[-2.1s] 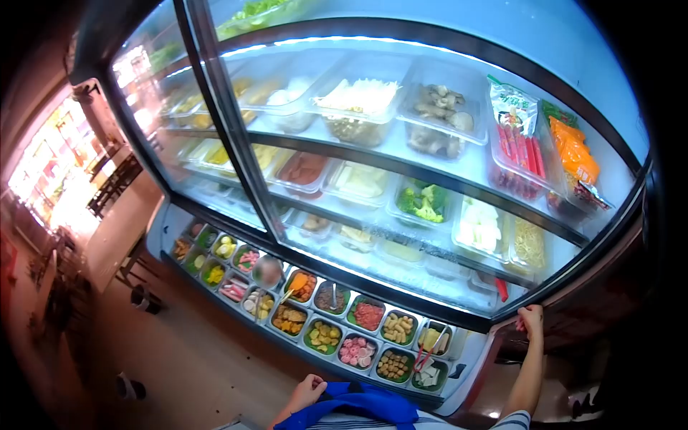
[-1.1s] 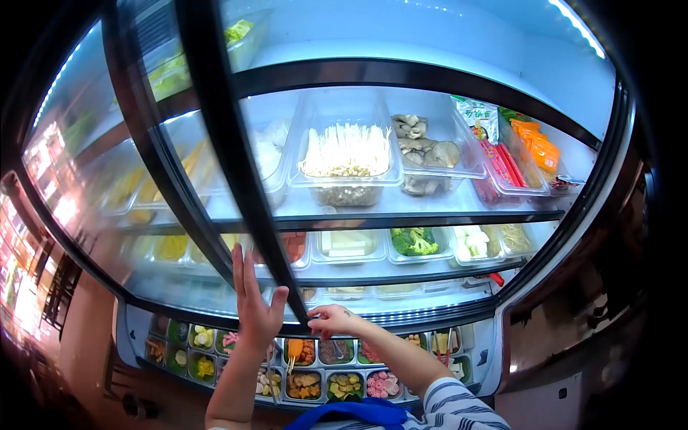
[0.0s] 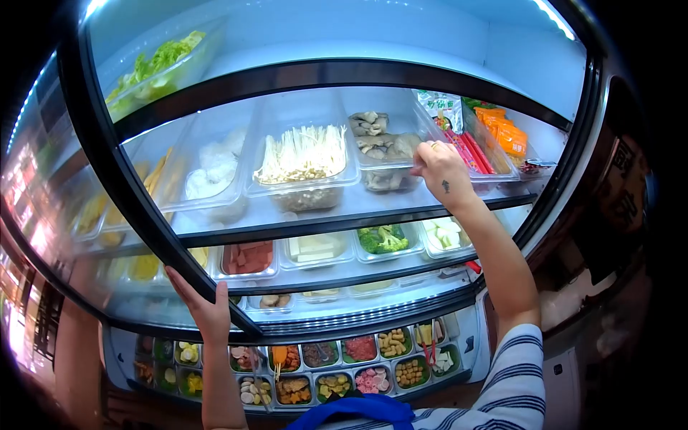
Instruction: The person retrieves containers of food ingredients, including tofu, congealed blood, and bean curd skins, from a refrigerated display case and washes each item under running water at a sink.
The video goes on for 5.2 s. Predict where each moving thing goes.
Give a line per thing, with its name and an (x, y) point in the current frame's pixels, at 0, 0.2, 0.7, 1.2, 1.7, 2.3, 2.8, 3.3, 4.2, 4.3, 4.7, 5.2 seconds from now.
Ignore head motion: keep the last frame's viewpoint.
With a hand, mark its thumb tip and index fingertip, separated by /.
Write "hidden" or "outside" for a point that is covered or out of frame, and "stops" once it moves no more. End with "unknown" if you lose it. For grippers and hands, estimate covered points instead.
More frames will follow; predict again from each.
black-framed sliding glass door: (70, 210) (175, 308) stops
clear container of oyster mushrooms: (387, 140) (398, 123) (426, 267) (421, 312) (420, 324) (427, 337) (432, 336) (426, 338) (422, 334) (423, 334) (427, 338) (428, 346)
left hand: (221, 284)/(172, 269) (263, 289)/(224, 265) (405, 344)/(396, 298) (408, 369)/(397, 333) (401, 376)/(391, 339) (399, 386)/(397, 353) (401, 391)/(396, 356) (401, 386)/(397, 354) (397, 381)/(392, 352) (396, 381)/(392, 353) (396, 383)/(395, 355) (399, 391)/(398, 360)
right hand: (416, 168)/(423, 161) (436, 154)/(443, 143) (465, 361)/(466, 355) (461, 342)/(455, 333) (467, 346)/(458, 343) (436, 340)/(440, 324) (428, 316)/(428, 290) (443, 320)/(444, 315) (437, 378)/(424, 373) (438, 380)/(417, 383) (441, 383)/(427, 385) (414, 354)/(413, 342)

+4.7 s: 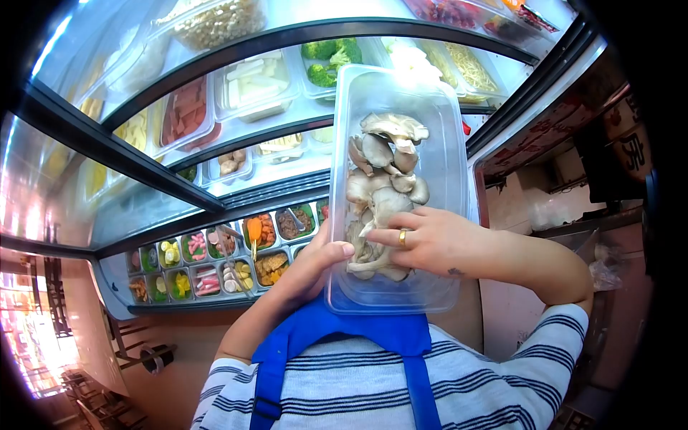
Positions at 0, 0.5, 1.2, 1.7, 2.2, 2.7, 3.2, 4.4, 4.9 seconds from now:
left hand: (349, 250)/(354, 211) (352, 264)/(358, 218) (351, 257)/(354, 223) (348, 246)/(351, 214) (346, 242)/(350, 213) (341, 240)/(349, 218) (346, 244)/(346, 214) unknown
right hand: (418, 257)/(398, 257) (378, 209)/(377, 193) (375, 277)/(366, 273) (371, 257)/(380, 248) (369, 265)/(365, 255) (375, 245)/(361, 240) (362, 272)/(361, 266) (408, 248)/(394, 244) (396, 261)/(399, 248)

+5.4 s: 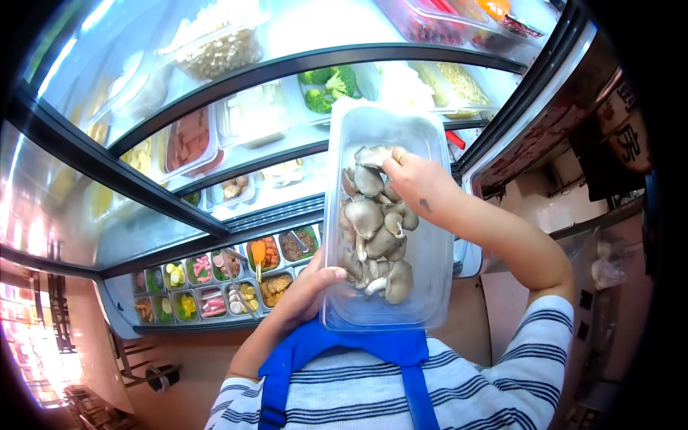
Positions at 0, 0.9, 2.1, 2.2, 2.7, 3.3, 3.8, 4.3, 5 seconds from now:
black-framed sliding glass door: (67, 199) (67, 199) (67, 199) (67, 199) (67, 199) (67, 199) (67, 199) (31, 232) (26, 199)
clear container of oyster mushrooms: (387, 217) (381, 208) outside outside stops
clear container of tofu strips: (254, 115) (254, 115) (254, 115) (254, 115) (254, 115) (249, 119) (247, 125) (276, 177) (433, 266)
left hand: (341, 274)/(346, 239) (340, 268)/(343, 231) (277, 23)/(318, 39) (277, 50)/(305, 61) (256, 222)/(260, 214) (201, 246)/(202, 235) (201, 252)/(204, 242) (167, 228)/(148, 220) (204, 181)/(172, 190)
right hand: (405, 187)/(398, 174) (396, 212)/(393, 204) (395, 48)/(392, 36) (368, 18)/(370, 8) (343, 19)/outside (269, 117)/(273, 128) (285, 134)/(290, 146) (354, 223)/(350, 221) (484, 318)/(477, 311)

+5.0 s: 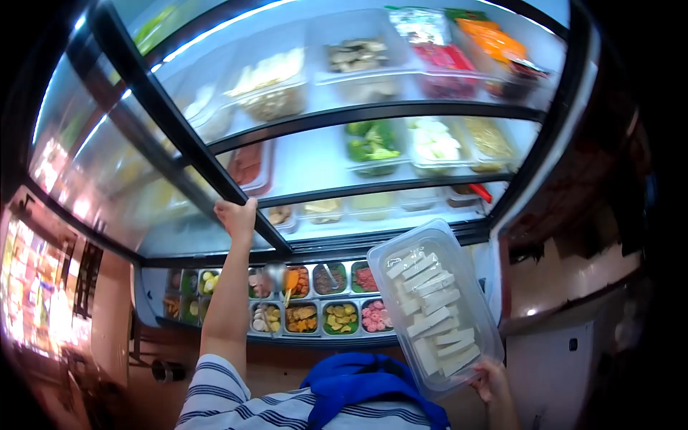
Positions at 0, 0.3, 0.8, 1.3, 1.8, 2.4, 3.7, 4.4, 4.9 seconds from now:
black-framed sliding glass door: (113, 167) (196, 142) (410, 96) (528, 143) (582, 171) hidden hidden hidden hidden
clear container of tofu strips: (433, 306) (512, 325) (562, 344) (602, 297) (616, 275) (623, 218) (641, 205) hidden hidden
left hand: (250, 201)/(223, 203) (351, 193)/(321, 187) (459, 189)/(441, 173) (517, 188)/(509, 169) (550, 218)/(541, 202) (609, 231)/(608, 231) (634, 203)/(633, 206) unknown
right hand: (478, 366)/(473, 359) (527, 382)/(524, 373) (558, 385)/(558, 383) (597, 347)/(594, 347) (612, 317)/(608, 318) (623, 250)/(617, 252) unknown

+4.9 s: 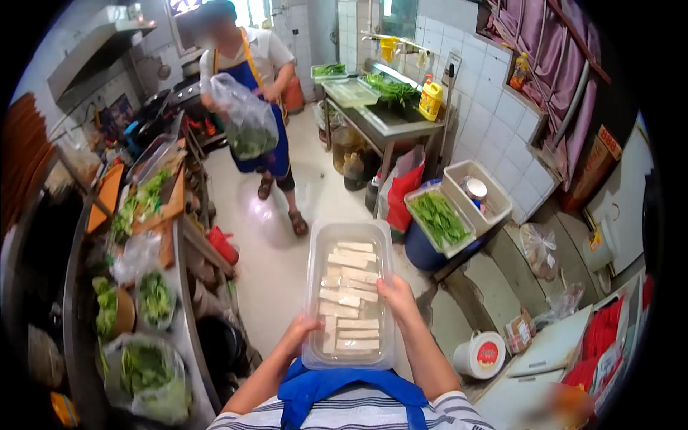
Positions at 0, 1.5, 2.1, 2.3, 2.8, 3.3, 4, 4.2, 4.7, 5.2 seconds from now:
clear container of tofu strips: (350, 296) (372, 107) (375, 111) (377, 110) (380, 107) (379, 97) (381, 94) (381, 94) (386, 90) (383, 81)
left hand: (320, 324)/(326, 311) (357, 116)/(357, 121) (363, 101)/(363, 108) (366, 97)/(365, 105) (372, 90)/(371, 99) (377, 79)/(373, 87) (384, 76)/(373, 84) (385, 75)/(373, 83) (388, 73)/(376, 80) (361, 77)/(362, 81)
right hand: (378, 281)/(376, 277) (388, 103)/(399, 100) (374, 114)/(385, 116) (376, 113)/(386, 117) (377, 110)/(386, 118) (374, 101)/(382, 111) (378, 96)/(379, 108) (377, 97)/(378, 108) (382, 94)/(385, 104) (398, 63)/(403, 66)

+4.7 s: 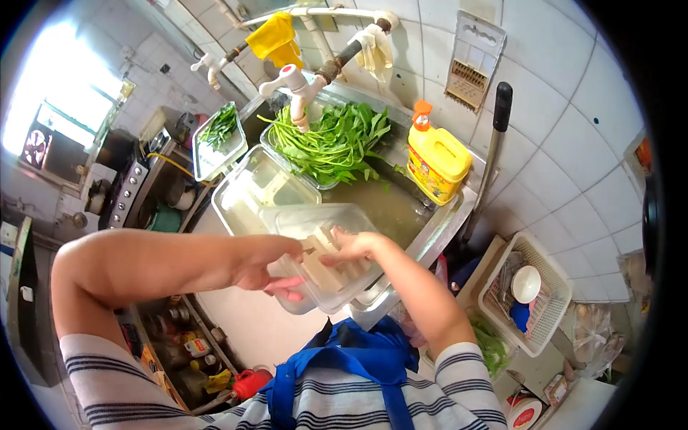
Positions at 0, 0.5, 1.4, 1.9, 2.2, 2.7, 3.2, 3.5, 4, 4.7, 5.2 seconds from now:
clear container of tofu strips: (325, 254) (304, 241) (312, 197) (322, 197) (317, 199) (307, 203) (290, 208) (290, 209) (279, 181) (324, 203) (320, 206)
left hand: (302, 263)/(287, 258) (248, 292)/(256, 286) (270, 227)/(280, 218) (274, 226)/(287, 217) (268, 229)/(278, 224) (262, 232)/(270, 232) (237, 267)/(250, 256) (230, 271)/(249, 263) (276, 244)/(283, 237) (267, 201)/(272, 206) (270, 229)/(277, 224)
right hand: (320, 268)/(337, 231) (315, 173)/(335, 151) (291, 175)/(290, 152) (286, 185)/(301, 164) (293, 165)/(311, 149) (293, 177)/(305, 156) (317, 136)/(309, 138) (299, 136)/(304, 147) (309, 158)/(310, 147) (320, 168)/(298, 167) (321, 168)/(337, 151)

